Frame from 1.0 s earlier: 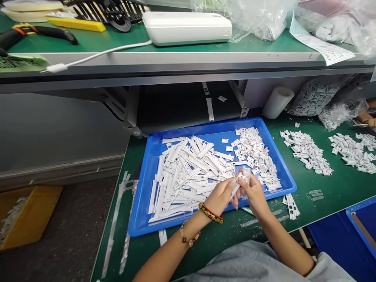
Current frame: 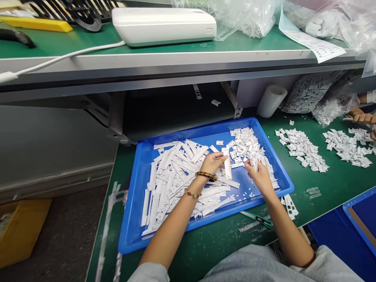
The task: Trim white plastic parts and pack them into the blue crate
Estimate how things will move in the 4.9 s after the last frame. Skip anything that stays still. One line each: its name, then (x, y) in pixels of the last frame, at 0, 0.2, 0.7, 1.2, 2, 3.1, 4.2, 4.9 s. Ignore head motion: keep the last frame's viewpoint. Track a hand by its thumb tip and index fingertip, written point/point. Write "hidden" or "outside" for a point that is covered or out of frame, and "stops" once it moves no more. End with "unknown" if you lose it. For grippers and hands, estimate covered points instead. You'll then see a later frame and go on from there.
bunch of white plastic strips: (254, 164) (239, 167) (254, 180) (258, 168) (255, 177) (290, 181) (286, 169) (297, 187)
white slotted plastic strip: (227, 163) (225, 162) (240, 178) hidden hidden hidden hidden hidden
left hand: (229, 154)/(230, 159) (228, 155)/(228, 157) (236, 162)/(236, 164) (240, 167)/(240, 169) (240, 182)/(242, 178) (221, 188)/(218, 189) (212, 186)/(211, 189) (208, 186)/(205, 175)
right hand: (245, 163)/(246, 164) (231, 172)/(231, 172) (249, 182)/(249, 183) (254, 167)/(250, 164) (249, 175)/(246, 171) (289, 182)/(293, 175) (289, 169)/(289, 168) (298, 187)/(298, 182)

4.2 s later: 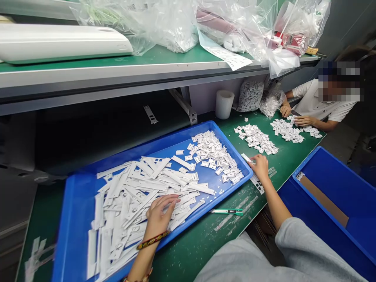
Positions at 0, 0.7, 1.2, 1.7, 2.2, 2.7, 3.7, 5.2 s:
bunch of white plastic strips: (248, 161) (257, 174) (253, 173) stops
white slotted plastic strip: (183, 163) (183, 163) (183, 163) (181, 166) (179, 160) (157, 175) (141, 175) hidden
white plastic strip with cutouts: hidden hidden hidden hidden hidden hidden (154, 180) (215, 168)
left hand: (176, 199)/(178, 203) (176, 202)/(172, 191) (172, 210)/(175, 199) (172, 211)/(178, 209) (153, 179)/(157, 170) (144, 171)/(148, 172) (143, 175)/(139, 169) (163, 185)/(172, 181)
right hand: (250, 161)/(251, 160) (258, 174)/(257, 169) (188, 170)/(187, 165) (190, 166)/(187, 167) (184, 159)/(183, 159) (167, 157)/(169, 152) (154, 186)/(156, 192) (207, 176)/(211, 178)

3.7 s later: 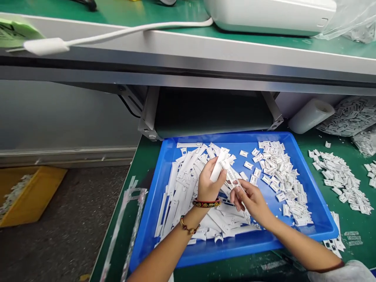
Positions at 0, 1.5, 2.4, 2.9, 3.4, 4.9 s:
white plastic strip with cutouts: (234, 179) (286, 192) (358, 230) hidden hidden hidden
left hand: (229, 170)/(222, 159) (230, 182)/(237, 182) (226, 188)/(238, 189) (208, 185)/(204, 166) (197, 180)/(203, 176) outside/(234, 276)
right hand: (235, 187)/(230, 191) (275, 196)/(277, 200) (349, 229)/(352, 229) (286, 190)/(287, 184) (232, 167)/(230, 159) outside

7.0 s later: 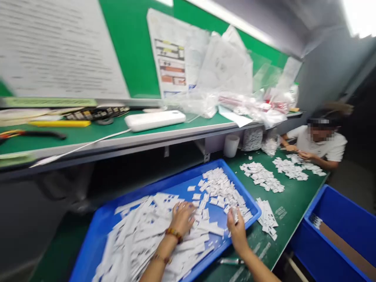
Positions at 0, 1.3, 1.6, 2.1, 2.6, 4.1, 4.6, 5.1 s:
bunch of white slotted strips: (235, 215) hidden (209, 203) (220, 192) (224, 188) hidden (215, 204) (212, 207)
white slotted plastic strip: hidden (169, 198) (169, 198) (169, 198) (169, 198) (171, 196) (191, 204) (195, 206)
left hand: (193, 216)/(200, 212) (194, 205)/(193, 202) (192, 204)/(190, 205) (208, 214)/(206, 214) (200, 206)/(201, 205) (186, 204)/(188, 207) (194, 199)/(191, 198) (193, 198)/(188, 201)

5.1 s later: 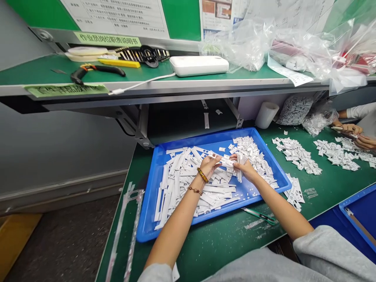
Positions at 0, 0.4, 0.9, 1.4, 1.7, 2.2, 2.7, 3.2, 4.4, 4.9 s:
bunch of white slotted strips: (240, 167) (241, 166) (239, 168) (241, 167) (239, 167) (327, 176) (290, 169) (257, 163) (242, 148) (227, 151)
left hand: (223, 155)/(218, 157) (224, 158)/(220, 151) (227, 163)/(230, 161) (228, 162)/(230, 162) (227, 163)/(229, 162) (215, 150)/(214, 151) (222, 163)/(225, 164) (223, 157)/(220, 156) (218, 160)/(221, 156) (214, 164)/(214, 155)
right hand: (233, 163)/(231, 158) (233, 160)/(233, 160) (232, 163)/(231, 162) (233, 162)/(232, 161) (231, 162)/(231, 162) (311, 170)/(309, 170) unknown

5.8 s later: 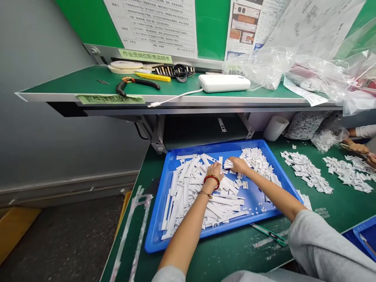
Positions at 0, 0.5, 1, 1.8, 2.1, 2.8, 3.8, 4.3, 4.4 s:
bunch of white slotted strips: (229, 164) (241, 185) (242, 182) (256, 170) (243, 171) (248, 169) (245, 172) (244, 175) (243, 177)
white slotted plastic strip: (220, 161) (220, 161) (220, 161) (224, 166) (233, 169) hidden hidden hidden hidden
left hand: (222, 173)/(223, 166) (227, 178)/(230, 180) (227, 178)/(230, 179) (223, 169)/(223, 169) unknown
right hand: (232, 167)/(228, 162) (241, 186)/(234, 186) (249, 177)/(239, 176) (249, 171)/(252, 175) (236, 166)/(237, 164) (247, 159)/(248, 166) (245, 168)/(244, 166) (241, 171)/(239, 169) (240, 175)/(237, 171)

